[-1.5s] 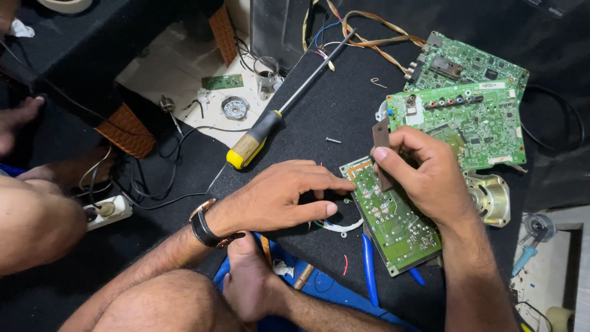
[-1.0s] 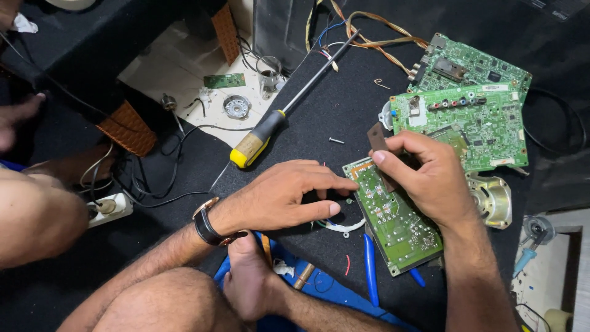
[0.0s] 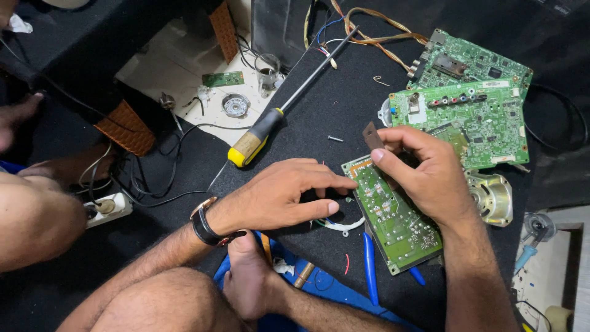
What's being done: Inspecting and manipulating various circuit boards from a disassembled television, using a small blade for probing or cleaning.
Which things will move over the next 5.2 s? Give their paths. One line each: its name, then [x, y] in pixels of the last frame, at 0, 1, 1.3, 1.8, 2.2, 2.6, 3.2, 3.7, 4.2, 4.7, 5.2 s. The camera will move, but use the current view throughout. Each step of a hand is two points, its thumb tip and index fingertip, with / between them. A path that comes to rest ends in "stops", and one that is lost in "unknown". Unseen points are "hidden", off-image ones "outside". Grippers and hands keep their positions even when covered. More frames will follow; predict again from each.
small rusty metal blade: [375, 143] [369, 148] [369, 149] [368, 148] [369, 147] [368, 147] stops
right hand: [376, 158]/[371, 143] [373, 160]/[368, 153] [373, 159]/[367, 152] [374, 159]/[367, 153] [373, 158]/[368, 151] [373, 157]/[368, 152] stops

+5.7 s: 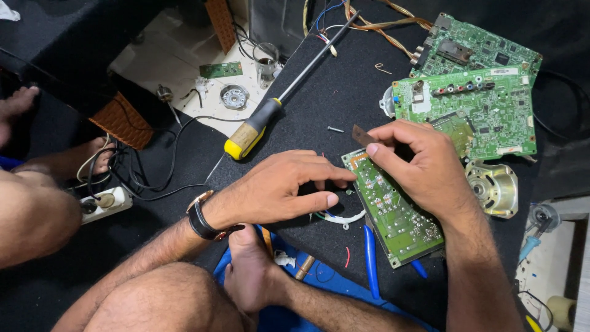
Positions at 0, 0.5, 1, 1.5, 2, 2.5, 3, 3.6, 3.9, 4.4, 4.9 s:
small rusty metal blade: [366, 139] [366, 139] [365, 139] [364, 139] [364, 139] [363, 139] [364, 139] [372, 133] [416, 114] [436, 104] [492, 109]
green and brown circuit board with white cable: [394, 207] [394, 207] [394, 207] [394, 207] [394, 207] [394, 207] [394, 207] [394, 207] [394, 207] [413, 212] [421, 169]
left hand: [331, 200]/[351, 180] [332, 199]/[351, 180] [332, 199]/[351, 180] [332, 199]/[351, 180] [331, 199]/[351, 180] [330, 200]/[350, 180] [331, 200]/[350, 179] [336, 200]/[334, 200] [332, 203]/[338, 198] [361, 203]/[404, 185] [365, 153]/[386, 134]
right hand: [374, 150]/[368, 147] [373, 150]/[368, 147] [373, 150]/[368, 147] [372, 149]/[368, 147] [372, 148]/[368, 149] [371, 149]/[367, 148] [371, 149]/[367, 148] [376, 142]/[372, 136] [416, 124]/[412, 115] [438, 117]/[433, 107] [494, 101]/[493, 88]

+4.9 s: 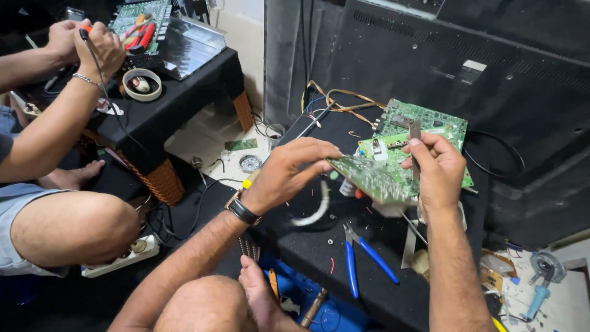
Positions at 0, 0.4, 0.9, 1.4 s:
small rusty metal blade: [415, 148] [412, 147] [409, 150] [431, 157]
green and brown circuit board with white cable: [371, 180] [346, 119] [321, 110] [347, 198]
left hand: [330, 165]/[340, 155] [304, 121]/[308, 136] [289, 112]/[293, 127] [340, 226]/[325, 208]
right hand: [414, 142]/[413, 136] [410, 144]/[410, 138] [408, 145]/[408, 140] [435, 143]/[430, 134]

